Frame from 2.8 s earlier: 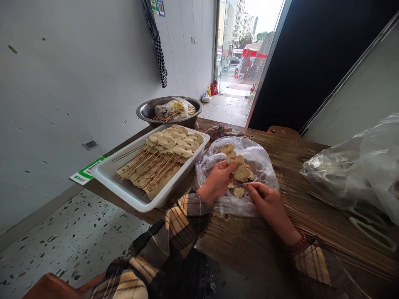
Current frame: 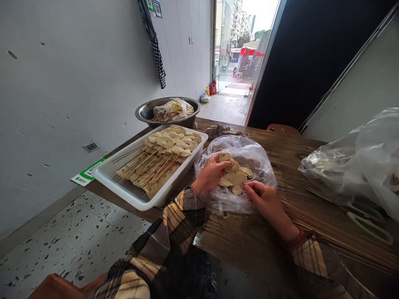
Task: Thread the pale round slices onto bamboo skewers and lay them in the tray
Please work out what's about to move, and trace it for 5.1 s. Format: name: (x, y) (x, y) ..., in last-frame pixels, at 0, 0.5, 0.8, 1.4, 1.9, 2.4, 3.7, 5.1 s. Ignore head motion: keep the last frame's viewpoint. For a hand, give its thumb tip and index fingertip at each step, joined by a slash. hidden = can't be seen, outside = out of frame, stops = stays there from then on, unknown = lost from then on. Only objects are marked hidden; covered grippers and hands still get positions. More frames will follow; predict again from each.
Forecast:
bamboo skewer with pale slices: (238, 178) (236, 179) (237, 179) (236, 179) (241, 174) (240, 175) (253, 167) (247, 182)
pale round slice: (231, 165) (230, 168) (229, 169) (230, 168) (235, 164) (235, 163) (249, 157) (240, 173)
left hand: (235, 163)/(229, 158) (233, 163)/(229, 158) (232, 163)/(228, 157) (232, 163)/(228, 157) (231, 156)/(235, 156) (239, 163)/(237, 159) (226, 174)/(226, 174) (225, 155)/(220, 153)
right hand: (244, 186)/(243, 193) (243, 187)/(242, 193) (244, 187)/(241, 192) (243, 188)/(241, 192) (246, 183)/(244, 190) (246, 183)/(243, 189) (258, 175)/(253, 180) (255, 190)/(253, 197)

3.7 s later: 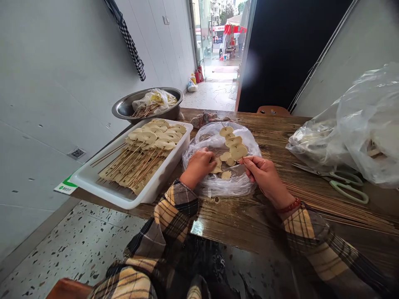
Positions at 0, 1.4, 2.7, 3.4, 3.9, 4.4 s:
bamboo skewer with pale slices: (238, 152) (234, 167) stops
pale round slice: (233, 142) (226, 160) stops
left hand: (215, 163)/(215, 163) (209, 144)/(205, 142) (210, 145)/(206, 144) (205, 141)/(202, 142) (209, 143)/(206, 143) (211, 144)/(208, 145)
right hand: (243, 159)/(239, 165) (242, 174)/(241, 181) stops

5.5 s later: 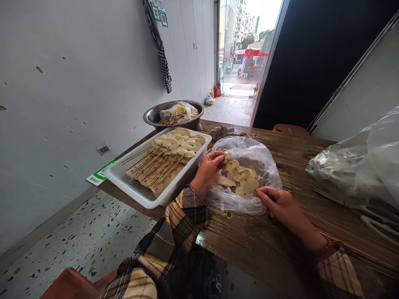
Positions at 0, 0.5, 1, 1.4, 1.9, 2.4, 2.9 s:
left hand: (226, 157)/(225, 156) (229, 158)/(227, 156) (226, 152)/(229, 155) (231, 157)/(232, 161) (229, 153)/(235, 157) (231, 154)/(235, 157) (235, 157)/(237, 161)

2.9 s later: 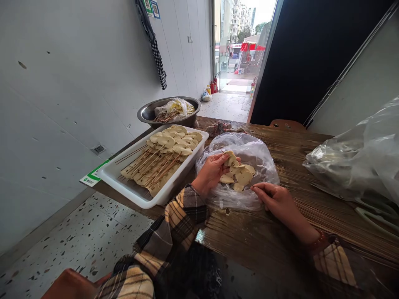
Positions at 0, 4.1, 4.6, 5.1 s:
bamboo skewer with pale slices: (243, 176) (174, 161) (169, 164) (170, 158)
right hand: (253, 188)/(251, 192) (166, 170)/(174, 176) (153, 178)/(160, 185) (191, 153)/(195, 158)

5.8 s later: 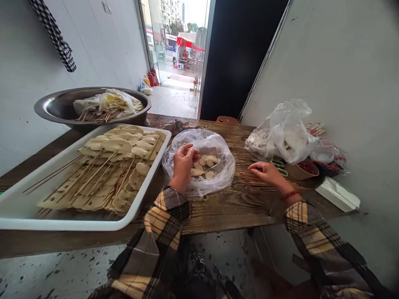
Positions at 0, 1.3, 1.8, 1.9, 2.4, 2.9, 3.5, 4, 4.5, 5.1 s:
thin bamboo skewer: hidden (225, 158) (224, 167) (224, 167) (224, 166) (224, 161) (217, 167) stops
large pale oval slice: (196, 172) (199, 170) (200, 170) (200, 170) (204, 159) (214, 153) (208, 153) stops
left hand: (194, 150)/(193, 146) (198, 165)/(198, 165) (197, 175)/(197, 172) (196, 176)/(197, 173) (203, 160)/(197, 161) (214, 158)/(209, 154) (209, 158)/(204, 154) (206, 157)/(203, 154) (203, 158)/(204, 155) (207, 159)/(208, 157)
right hand: (251, 170)/(248, 171) (222, 156)/(219, 156) (219, 162)/(219, 164) (219, 162)/(219, 164) (219, 162)/(218, 165) (222, 158)/(217, 161) (216, 167)/(212, 170) stops

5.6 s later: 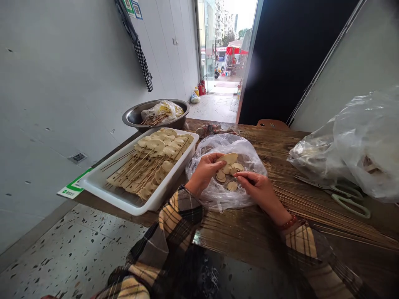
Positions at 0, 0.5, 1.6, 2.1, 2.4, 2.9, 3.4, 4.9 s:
thin bamboo skewer: (237, 175) (237, 177) (239, 176) (242, 174) (236, 175) (245, 174) (257, 167) (248, 165)
large pale oval slice: (228, 159) (229, 160) (234, 163) (239, 163) (226, 156) (241, 164) (252, 156) (246, 159)
pale round slice: hidden hidden hidden hidden (221, 176) (227, 173) (232, 170) (224, 159)
left hand: (228, 163)/(228, 160) (227, 163)/(227, 163) (232, 167)/(233, 161) (237, 164)/(238, 167) (226, 155)/(224, 160) (238, 164)/(238, 168) (234, 175)/(237, 177) (224, 159)/(223, 159)
right hand: (238, 177)/(233, 176) (237, 179)/(234, 178) (236, 176)/(235, 180) (239, 174)/(238, 177) (237, 177)/(233, 177) (243, 172)/(241, 176) (255, 164)/(251, 167) (249, 167)/(245, 170)

